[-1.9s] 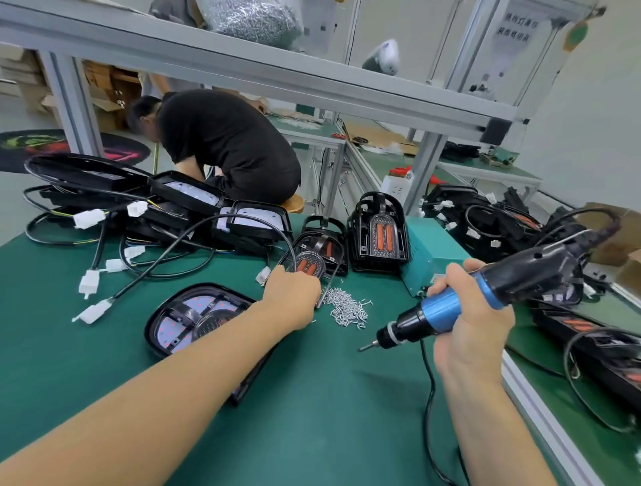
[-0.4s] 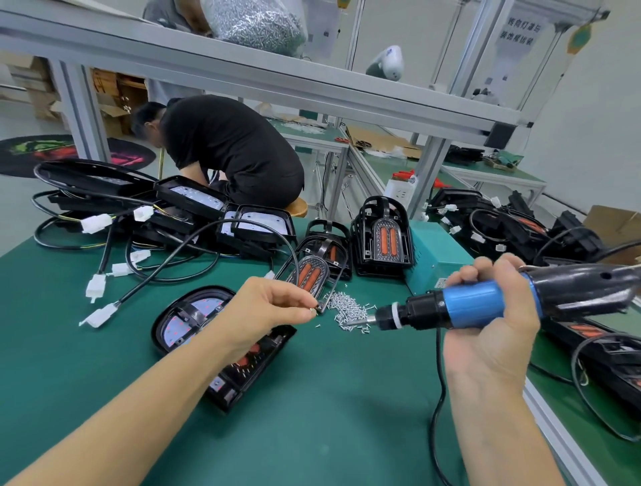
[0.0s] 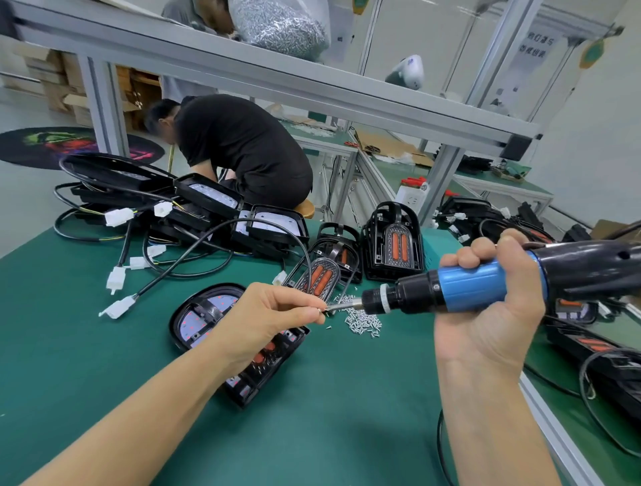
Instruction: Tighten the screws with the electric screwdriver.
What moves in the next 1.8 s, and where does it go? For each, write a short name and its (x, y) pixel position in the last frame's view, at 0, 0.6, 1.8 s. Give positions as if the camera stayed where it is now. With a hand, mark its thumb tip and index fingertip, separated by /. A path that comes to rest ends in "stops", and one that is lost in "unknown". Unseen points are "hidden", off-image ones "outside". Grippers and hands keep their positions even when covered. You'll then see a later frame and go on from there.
blue and black electric screwdriver: (491, 284) (471, 279) (376, 280)
left hand: (323, 316)/(331, 307) (312, 307)/(317, 313) (279, 317)/(278, 327)
right hand: (492, 240)/(506, 238) (466, 238)/(485, 234) (358, 256)/(366, 262)

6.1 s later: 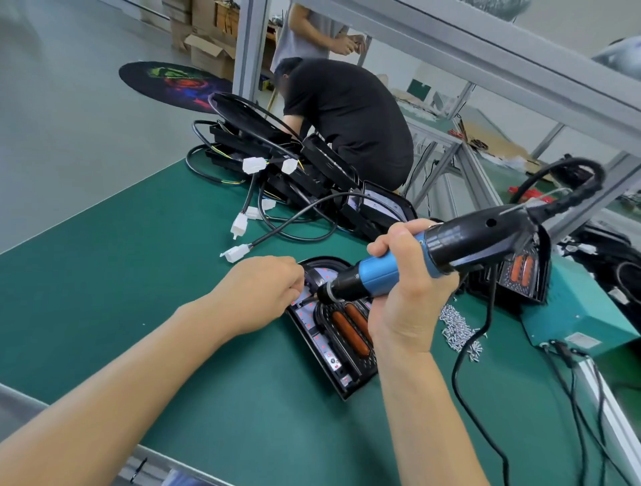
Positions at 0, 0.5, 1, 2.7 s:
assembled black lamp with orange lens and cable: (335, 323) (346, 313) stops
left hand: (294, 280)/(295, 290) (450, 291)/(448, 300) (437, 324)/(449, 336) unknown

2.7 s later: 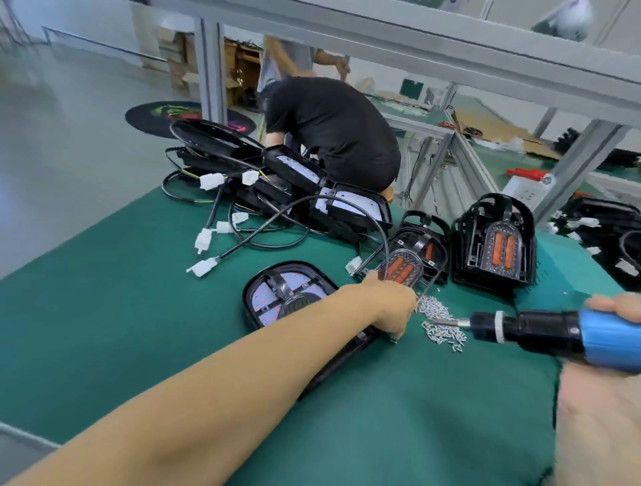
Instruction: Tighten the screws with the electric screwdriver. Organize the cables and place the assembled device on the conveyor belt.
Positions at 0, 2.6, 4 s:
blue and black electric screwdriver: hidden outside (546, 416)
assembled black lamp with orange lens and cable: (298, 309) (307, 327) (306, 324)

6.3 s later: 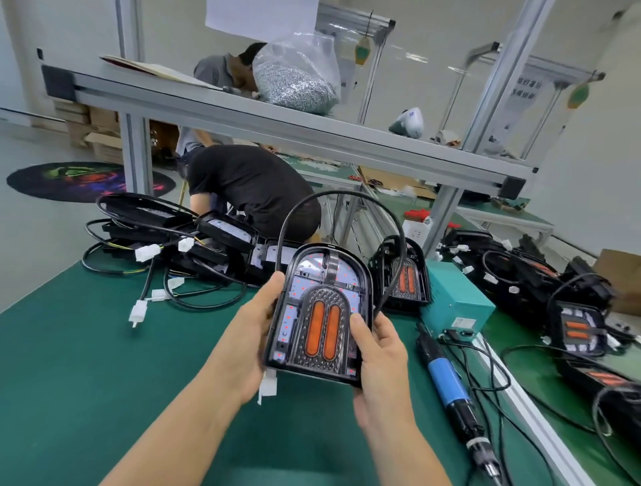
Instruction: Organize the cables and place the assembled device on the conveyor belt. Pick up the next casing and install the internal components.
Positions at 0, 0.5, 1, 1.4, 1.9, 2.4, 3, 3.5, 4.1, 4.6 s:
assembled black lamp with orange lens and cable: (320, 316) (412, 354) (573, 420) outside outside outside outside outside outside hidden
left hand: (289, 279)/(320, 290) (389, 324)/(409, 325) (541, 379)/(563, 391) outside outside outside outside (551, 392)/(560, 369) (399, 351)/(401, 314) (277, 349)/(271, 310)
right hand: (347, 318)/(346, 304) (428, 371)/(451, 345) (606, 454)/(623, 418) outside outside outside outside outside (425, 345)/(437, 321) (300, 342)/(310, 313)

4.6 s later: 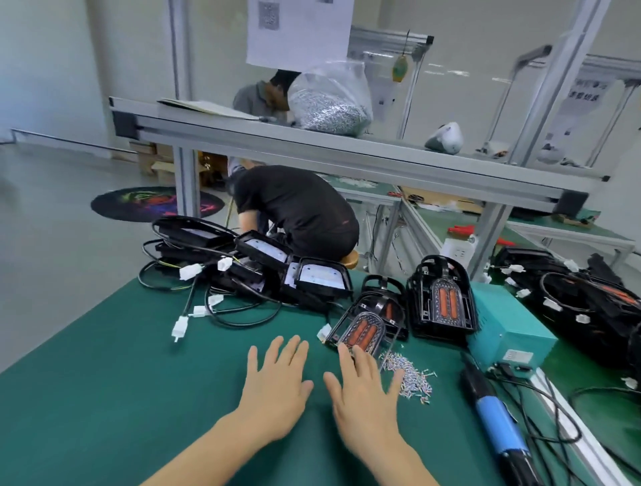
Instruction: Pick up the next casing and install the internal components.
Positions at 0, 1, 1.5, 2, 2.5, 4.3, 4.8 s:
black casing with white LED board: (320, 278) (322, 277) (330, 278) (342, 264) (360, 270) hidden hidden
left hand: (308, 373)/(303, 331) (306, 277)/(314, 256) (305, 282)/(315, 285) (311, 294)/(325, 291) (320, 326)/(342, 297) unknown
right hand: (331, 368)/(342, 336) (301, 377)/(306, 419) (288, 458)/(310, 412) (374, 296)/(368, 303) (365, 298)/(356, 292) unknown

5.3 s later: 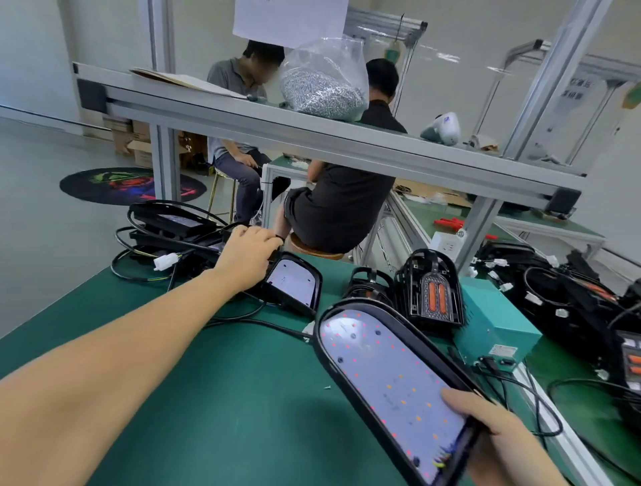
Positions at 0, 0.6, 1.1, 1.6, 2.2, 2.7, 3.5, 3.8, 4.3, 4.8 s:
black casing with white LED board: hidden (292, 397) (286, 389) (286, 386) (283, 387) (286, 389) (289, 389) (286, 390) (287, 391) (291, 388)
lens insert with two orange strips: (350, 330) (350, 330) (350, 330) (350, 330) (350, 330) (352, 330) (378, 287) (301, 364) (302, 387) (308, 390)

